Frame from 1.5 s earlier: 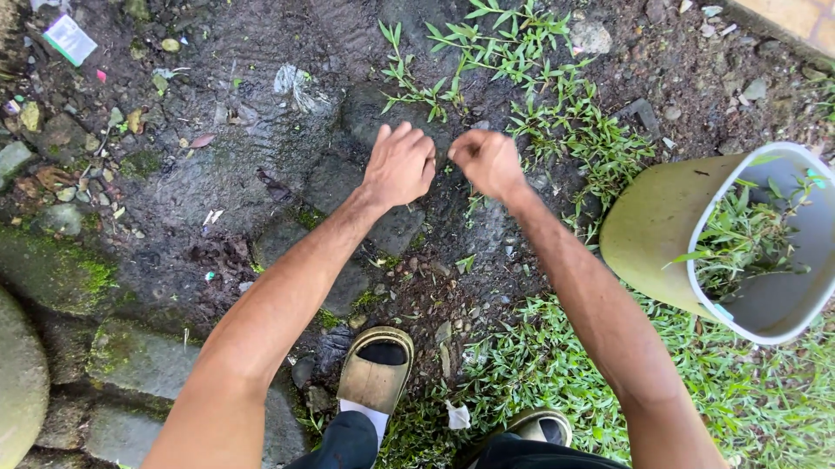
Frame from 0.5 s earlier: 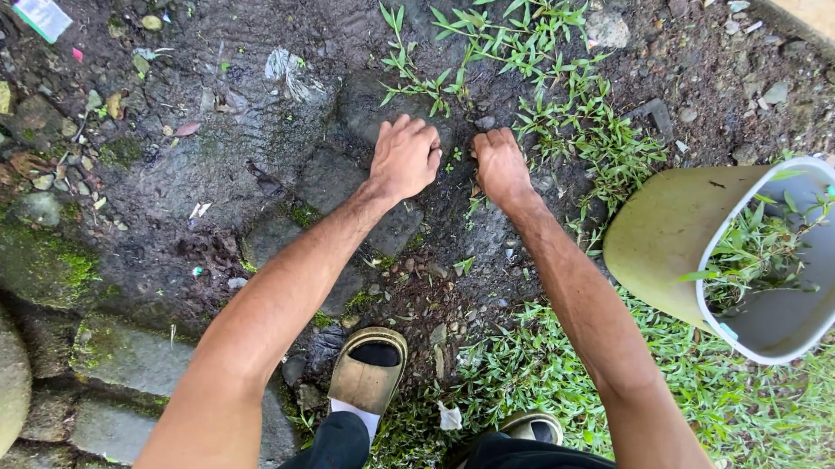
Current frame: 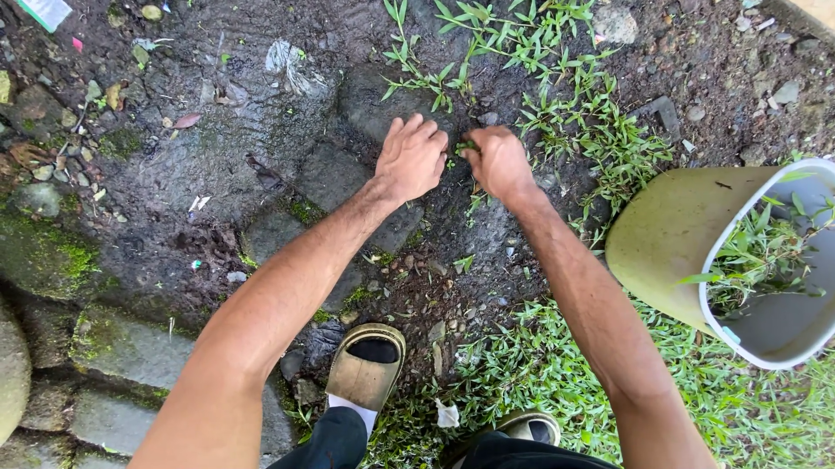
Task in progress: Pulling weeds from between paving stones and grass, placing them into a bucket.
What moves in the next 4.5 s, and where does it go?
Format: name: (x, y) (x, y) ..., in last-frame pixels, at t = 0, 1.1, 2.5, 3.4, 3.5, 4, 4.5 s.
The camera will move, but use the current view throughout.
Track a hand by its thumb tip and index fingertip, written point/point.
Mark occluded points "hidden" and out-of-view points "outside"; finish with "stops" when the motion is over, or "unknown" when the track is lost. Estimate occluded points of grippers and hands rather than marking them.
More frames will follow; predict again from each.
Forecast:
tiny green weed sprouts: (461, 149) (480, 153) (451, 166) (729, 178) (798, 215) outside hidden
left hand: (438, 158)/(438, 144) (452, 165)/(446, 161) (411, 164)/(411, 149) (622, 158)/(624, 149) (701, 186)/(705, 177) outside outside
right hand: (469, 148)/(468, 138) (488, 149)/(489, 143) (449, 169)/(455, 166) (753, 181)/(761, 166) (833, 224)/outside outside outside

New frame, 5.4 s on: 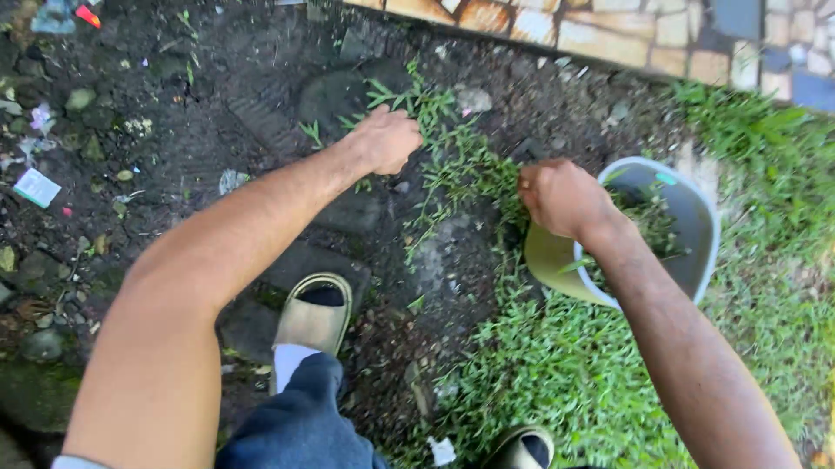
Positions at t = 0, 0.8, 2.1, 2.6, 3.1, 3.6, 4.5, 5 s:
small weed tuft with roots: (360, 143) (360, 143) (403, 166) (411, 162) (528, 137) (631, 192) hidden hidden
left hand: (393, 158)/(396, 151) (387, 164)/(384, 162) (386, 181)/(394, 175) (393, 178)/(404, 167) (509, 119)/(525, 89) (606, 152)/(633, 125) (359, 159)/(357, 143) (353, 166)/(355, 158)
right hand: (532, 193)/(529, 190) (407, 173)/(404, 170) (415, 195)/(410, 188) (422, 190)/(413, 177) (520, 146)/(525, 150) (655, 199)/(673, 188) (393, 157)/(394, 150) (385, 169)/(388, 164)

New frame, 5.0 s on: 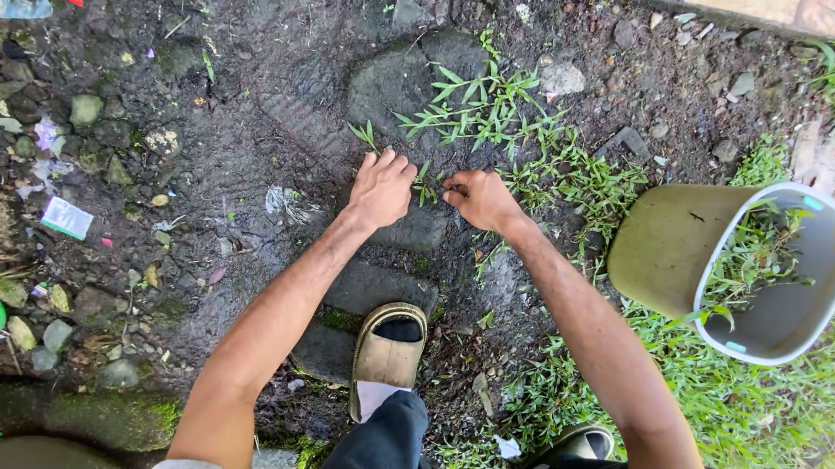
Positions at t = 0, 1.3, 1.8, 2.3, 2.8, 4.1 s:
short leafy weed sprig: (424, 186) (467, 205) (486, 211) (647, 220) outside hidden
narrow-leaved weed shoot: (365, 134) (365, 134) (365, 134) (365, 134) (365, 134) (385, 163)
left hand: (402, 187)/(404, 175) (454, 196)/(462, 180) (468, 206)/(475, 194) (593, 174)/(603, 166) outside (372, 164)/(392, 153)
right hand: (447, 197)/(448, 185) (467, 198)/(473, 195) (479, 209)/(479, 203) (603, 186)/(622, 196) outside (445, 187)/(446, 171)

